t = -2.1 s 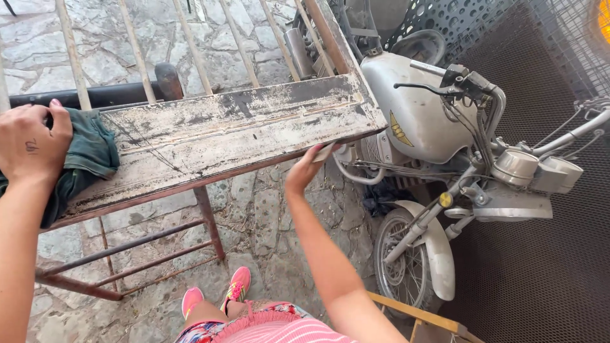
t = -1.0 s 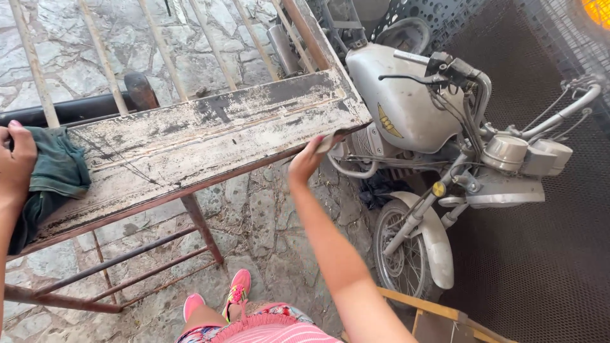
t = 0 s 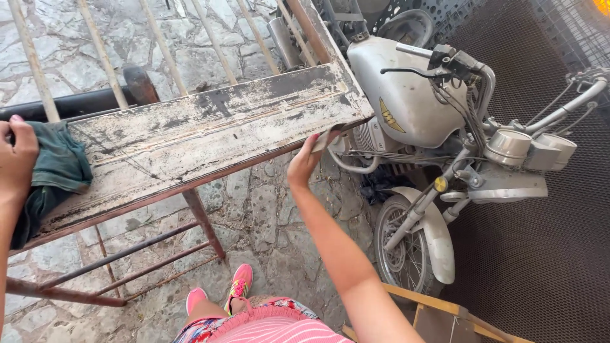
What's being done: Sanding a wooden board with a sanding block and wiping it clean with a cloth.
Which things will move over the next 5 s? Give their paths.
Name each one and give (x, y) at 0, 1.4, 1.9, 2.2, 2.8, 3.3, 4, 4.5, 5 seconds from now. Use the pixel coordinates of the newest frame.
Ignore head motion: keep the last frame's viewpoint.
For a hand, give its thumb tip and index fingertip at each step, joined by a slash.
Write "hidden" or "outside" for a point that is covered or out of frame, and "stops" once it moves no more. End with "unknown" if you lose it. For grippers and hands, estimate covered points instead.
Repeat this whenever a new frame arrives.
brown sandpaper sheet: (325, 140) (330, 138) (332, 138) (331, 137) (356, 126) (360, 118) stops
right hand: (320, 134)/(342, 131) (322, 134)/(338, 129) (326, 133)/(339, 128) (328, 130)/(338, 127) (352, 116)/(344, 125) stops

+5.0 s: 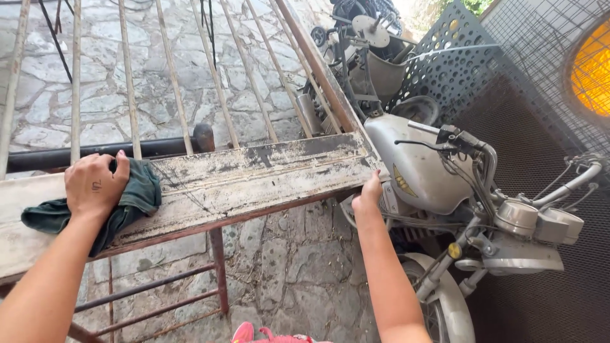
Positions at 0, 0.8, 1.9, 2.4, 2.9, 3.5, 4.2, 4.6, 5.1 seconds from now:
brown sandpaper sheet: (384, 178) (383, 178) (388, 176) (371, 183) (358, 189) (367, 185) (387, 178) (392, 180) (369, 190)
right hand: (376, 170)/(373, 179) (377, 170)/(375, 181) (382, 170)/(377, 178) (366, 174)/(359, 182) (356, 180)/(360, 190) (367, 179)/(361, 187) (385, 172)/(375, 183) (392, 170)/(384, 180) (369, 178)/(360, 187)

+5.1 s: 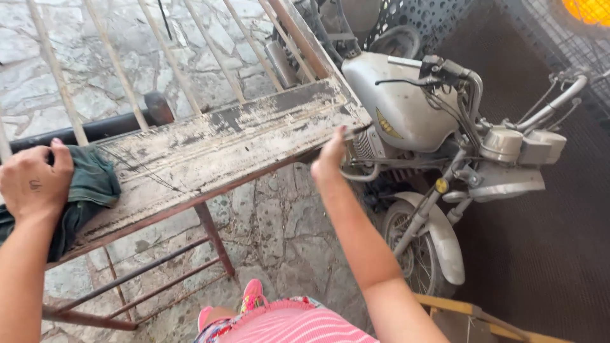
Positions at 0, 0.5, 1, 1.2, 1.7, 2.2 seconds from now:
brown sandpaper sheet: (347, 136) (258, 196) (300, 220) (309, 241) (286, 284) (311, 287)
left hand: (56, 139)/(53, 161) (56, 136)/(55, 165) (60, 130)/(57, 144) (61, 137)/(53, 144) (238, 299)/(243, 281) (246, 297)/(267, 296)
right hand: (345, 123)/(338, 134) (279, 180)/(268, 189) (332, 204)/(310, 199) (341, 227)/(321, 221) (322, 271)/(305, 266) (343, 268)/(329, 270)

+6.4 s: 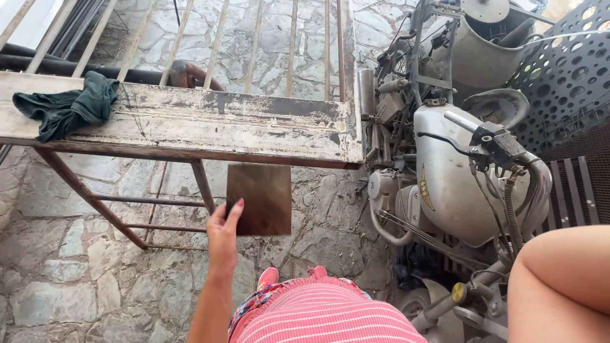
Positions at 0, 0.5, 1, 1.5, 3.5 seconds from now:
brown sandpaper sheet: (259, 199) (265, 209) (322, 184) (328, 182) (281, 133)
left hand: (240, 201)/(244, 201) (253, 209)/(255, 208) (329, 177)/(325, 190) (322, 171)/(313, 176) (158, 237)/(160, 211)
right hand: (585, 181)/(583, 135) (413, 197)/(406, 185) (386, 225)/(379, 217) (408, 231)/(401, 222) (358, 192)/(361, 171)

